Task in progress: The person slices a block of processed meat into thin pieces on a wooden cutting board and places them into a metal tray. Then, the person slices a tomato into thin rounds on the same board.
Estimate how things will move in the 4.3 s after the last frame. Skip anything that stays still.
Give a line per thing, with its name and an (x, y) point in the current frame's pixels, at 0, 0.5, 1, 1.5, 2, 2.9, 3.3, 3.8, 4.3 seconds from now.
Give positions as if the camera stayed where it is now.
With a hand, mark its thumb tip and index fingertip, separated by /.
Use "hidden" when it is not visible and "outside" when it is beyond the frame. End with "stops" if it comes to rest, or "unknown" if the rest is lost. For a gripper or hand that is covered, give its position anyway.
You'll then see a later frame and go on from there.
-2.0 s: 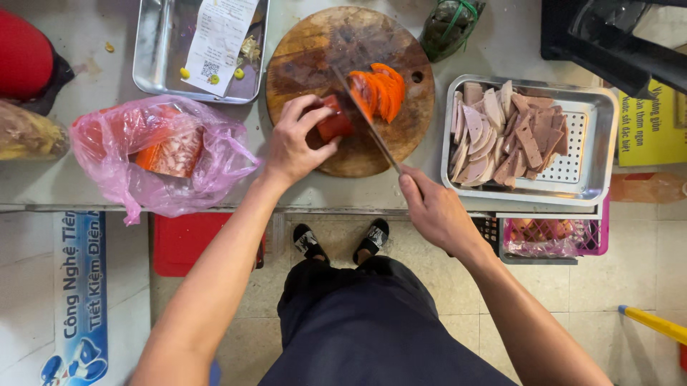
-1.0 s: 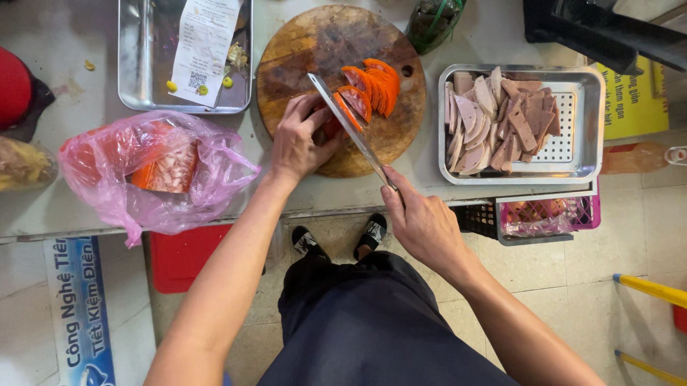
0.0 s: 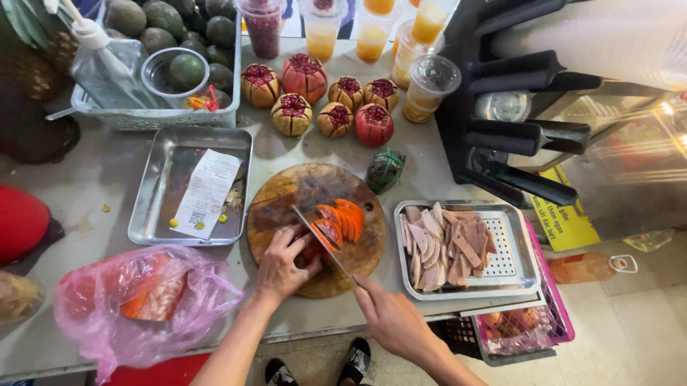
large steel kitchen knife: (327, 248) (334, 228) (325, 251) (319, 239) (329, 250) (331, 259) (333, 258) (329, 249) (321, 251)

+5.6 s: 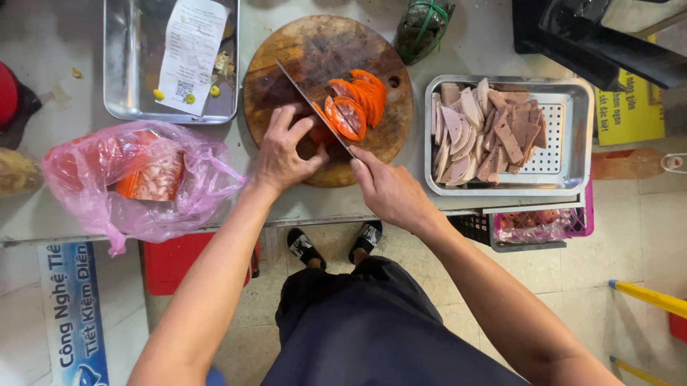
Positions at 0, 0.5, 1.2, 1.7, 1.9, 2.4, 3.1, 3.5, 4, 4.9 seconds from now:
large steel kitchen knife: (320, 115) (332, 138) (342, 145) (330, 129) (328, 120) (326, 135) (326, 131) (337, 144) (331, 119) (317, 127)
right hand: (362, 167)/(358, 151) (369, 191)/(367, 169) (372, 189)/(368, 170) (367, 180)/(364, 164) (366, 165)/(360, 151) (367, 190)/(364, 170) (369, 184)/(366, 167) (371, 190)/(366, 171) (371, 176)/(369, 157) (358, 183)/(356, 166)

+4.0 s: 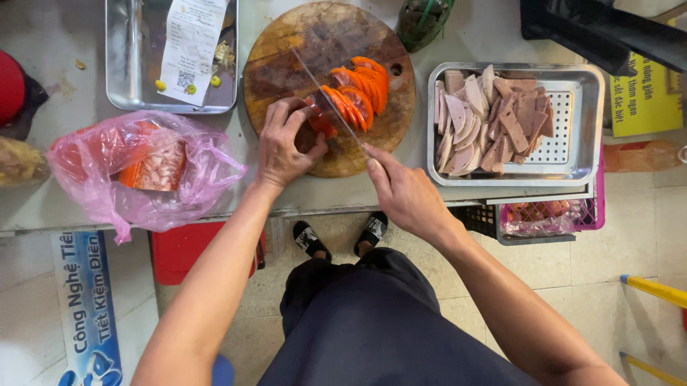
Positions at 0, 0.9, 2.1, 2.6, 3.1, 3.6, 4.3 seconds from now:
large steel kitchen knife: (332, 107) (318, 116) (323, 129) (312, 114) (310, 110) (310, 105) (328, 129)
orange-skinned block of processed meat: (317, 121) (308, 130) stops
right hand: (373, 166)/(371, 146) (360, 173)/(358, 156) (362, 182)/(361, 161) (355, 168)/(352, 151) (354, 157)/(351, 142) (354, 150)/(348, 137) (372, 184)/(368, 164)

